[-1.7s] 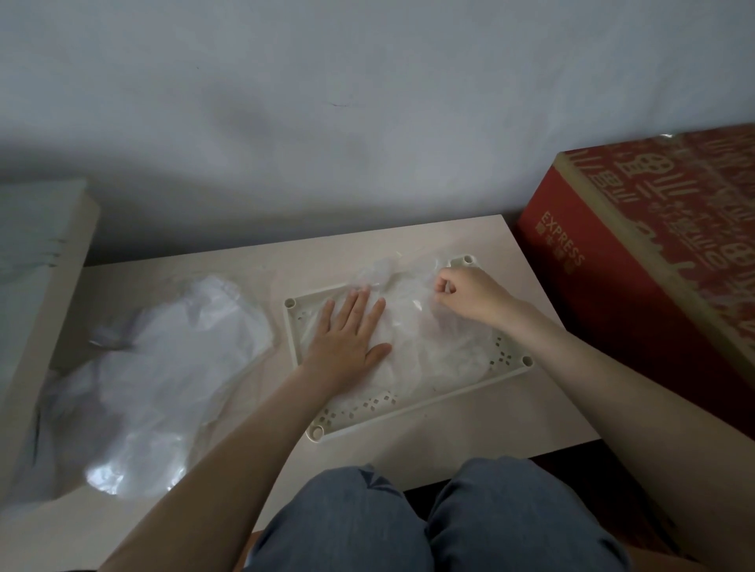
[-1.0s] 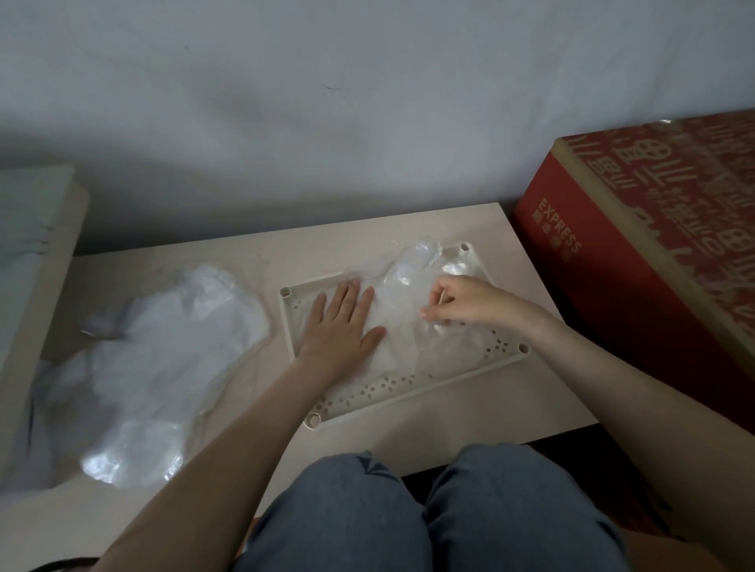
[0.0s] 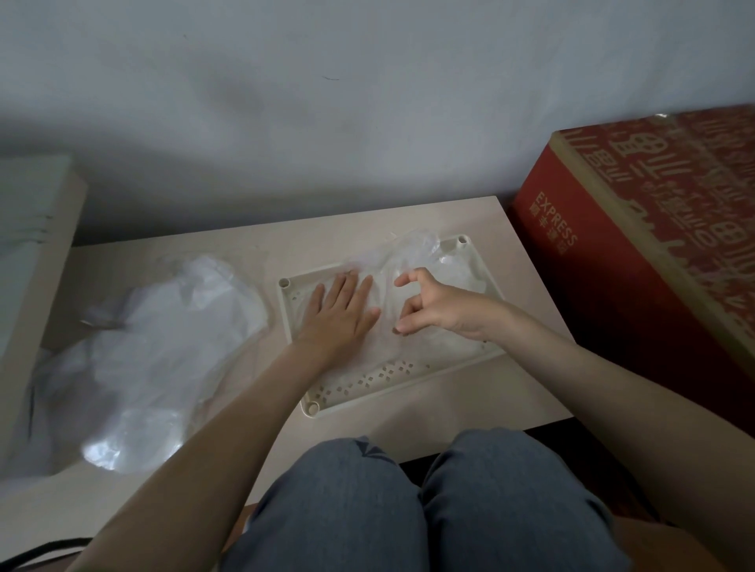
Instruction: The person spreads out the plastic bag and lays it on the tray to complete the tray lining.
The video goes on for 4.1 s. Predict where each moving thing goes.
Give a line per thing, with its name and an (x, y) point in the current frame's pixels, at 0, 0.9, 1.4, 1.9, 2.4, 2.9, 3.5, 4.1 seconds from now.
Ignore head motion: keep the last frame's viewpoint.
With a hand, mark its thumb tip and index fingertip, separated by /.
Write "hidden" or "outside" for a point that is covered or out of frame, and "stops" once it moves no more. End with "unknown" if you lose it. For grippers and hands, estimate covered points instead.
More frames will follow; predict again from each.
clear disposable plastic glove: (389, 307) (384, 304) (391, 308) (397, 306) (411, 308) stops
left hand: (372, 306)/(365, 272) (375, 303)/(364, 284) (375, 320)/(372, 282) (374, 319)/(372, 280) (385, 316)/(381, 276) (384, 320)/(381, 280) (384, 321)/(379, 281) (389, 324)/(385, 282)
right hand: (397, 329)/(394, 288) (395, 320)/(394, 285) (406, 310)/(402, 296) (428, 323)/(427, 307) (451, 289)/(443, 268) (434, 294)/(437, 293) (439, 283)/(440, 279) (459, 289)/(458, 268)

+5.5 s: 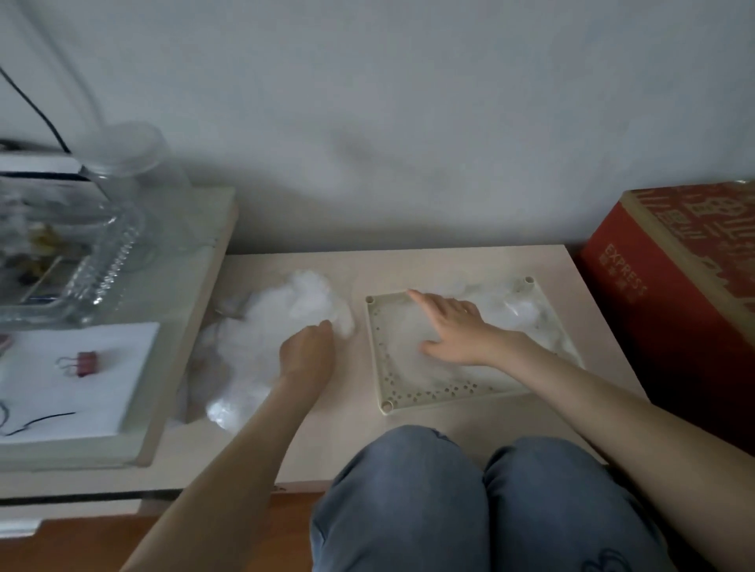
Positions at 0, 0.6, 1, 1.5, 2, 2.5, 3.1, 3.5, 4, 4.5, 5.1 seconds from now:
clear disposable plastic glove: (289, 324) (316, 303) (415, 244) (475, 316) (480, 328) (475, 330) (480, 329) (486, 326) (483, 323) (474, 327) (473, 327)
left hand: (315, 337)/(322, 335) (325, 263)/(337, 271) (368, 243)/(390, 235) (375, 239)/(418, 281) (417, 299)/(425, 309) (414, 312)/(419, 321) (423, 301)/(436, 303) (424, 288)/(433, 290) (407, 300)/(414, 305) (426, 327)/(445, 293) (458, 354)/(454, 314)
right hand: (418, 341)/(408, 285) (393, 306)/(393, 296) (455, 234)/(416, 247) (478, 280)/(484, 288) (511, 321)/(503, 319) (516, 328)/(513, 329) (495, 323)/(478, 304) (504, 314)/(498, 309) (514, 291)/(521, 297) (500, 291)/(511, 297) (499, 320)/(506, 284)

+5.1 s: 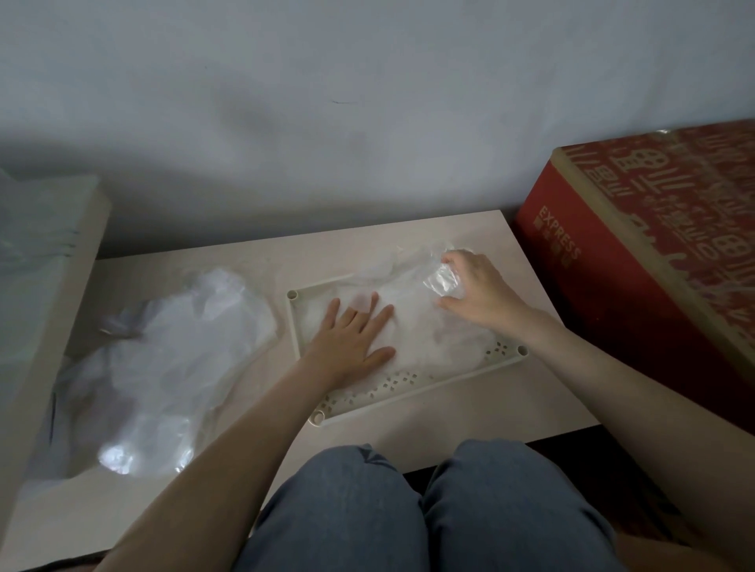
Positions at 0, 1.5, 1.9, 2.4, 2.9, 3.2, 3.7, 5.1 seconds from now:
clear disposable plastic glove: (407, 316) (411, 315) (386, 331) (386, 331) (386, 331) (386, 331) hidden hidden
clear disposable plastic glove: hidden hidden hidden (197, 331) (230, 263) (303, 275) (382, 320) (399, 314)
left hand: (395, 346)/(391, 300) (373, 293)/(379, 290) (299, 297)/(297, 286) (226, 344)/(227, 337) (217, 226)/(224, 226) (283, 251)/(310, 234) (307, 224)/(346, 279) (334, 297)/(333, 297)
right hand: (437, 302)/(442, 261) (448, 291)/(448, 265) (397, 315)/(394, 313) (342, 328)/(322, 313) (291, 275)/(297, 275) (339, 250)/(317, 262) (391, 283)/(383, 274) (419, 300)/(430, 300)

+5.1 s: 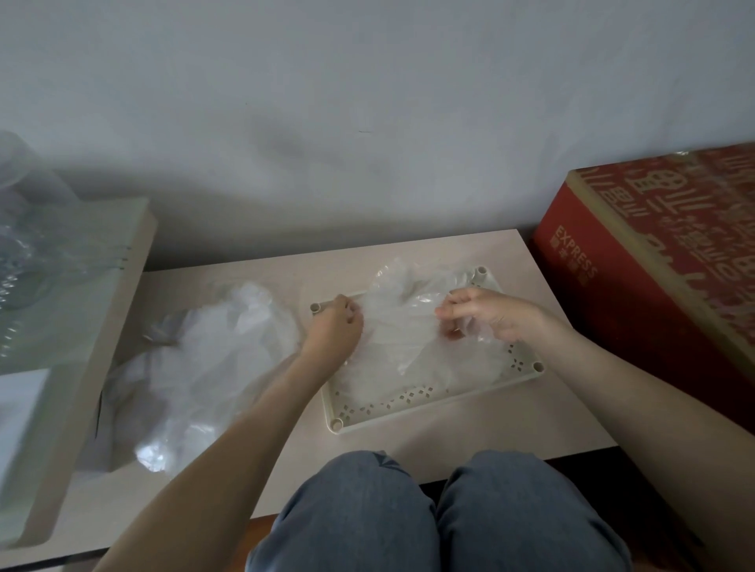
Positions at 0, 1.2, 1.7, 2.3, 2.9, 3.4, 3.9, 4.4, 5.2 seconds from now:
left hand: (354, 310)/(353, 310) (400, 352)/(399, 302) (401, 323)/(403, 287) (407, 336)/(401, 293) (407, 339)/(397, 301) stops
right hand: (435, 315)/(446, 315) (458, 298)/(458, 281) (430, 378)/(447, 348) (458, 348)/(460, 358) (444, 355)/(448, 357) (437, 374)/(445, 361) (437, 353)/(432, 357) (437, 343)/(430, 351) (469, 348)/(463, 352)

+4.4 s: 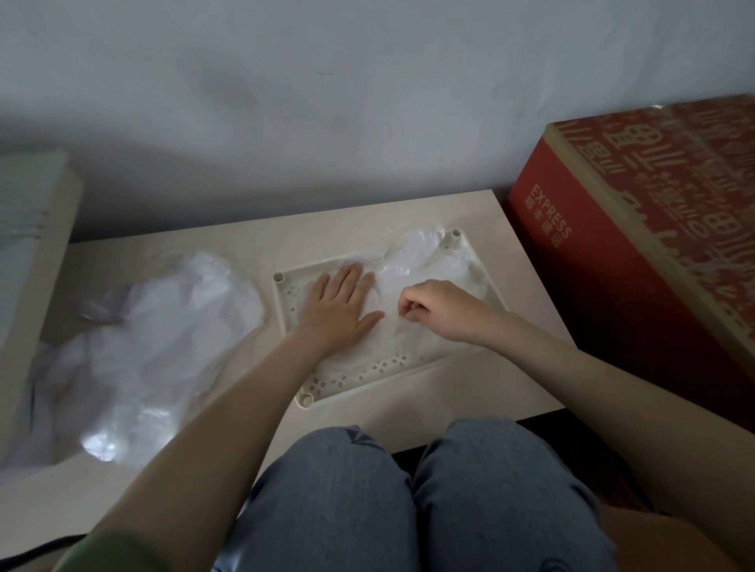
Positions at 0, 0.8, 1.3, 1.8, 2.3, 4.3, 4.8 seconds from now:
clear disposable plastic glove: (394, 301) (398, 303) (403, 302) (400, 303) (406, 302) (375, 308) (381, 306)
left hand: (379, 308)/(367, 267) (382, 307)/(367, 267) (379, 306)/(368, 267) (385, 308)/(366, 265) (372, 296)/(359, 270) (288, 303)/(288, 313) (326, 303)/(314, 299)
right hand: (410, 311)/(404, 319) (443, 315)/(437, 319) (436, 288)/(441, 308) (431, 345)/(428, 312) (479, 295)/(473, 286) (386, 321)/(377, 291) (387, 336)/(380, 294)

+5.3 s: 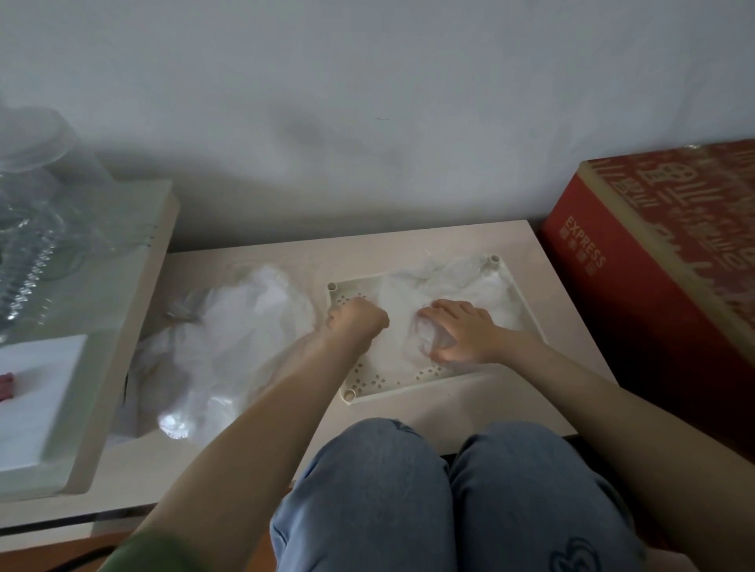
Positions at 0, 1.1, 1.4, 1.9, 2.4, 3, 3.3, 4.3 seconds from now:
clear disposable plastic glove: hidden hidden hidden hidden hidden (249, 321) (250, 323) (346, 223)
left hand: (378, 319)/(363, 314) (390, 331)/(384, 333) (370, 304)/(351, 271) (408, 325)/(407, 300) (409, 320)/(406, 294) (296, 328)/(277, 305) (262, 337)/(267, 332) (329, 221)/(345, 206)
right hand: (428, 351)/(421, 308) (434, 335)/(426, 295) (431, 346)/(423, 306) (433, 314)/(437, 280) (461, 338)/(451, 295) (505, 283)/(510, 258) (454, 295)/(453, 259) (405, 207)/(366, 240)

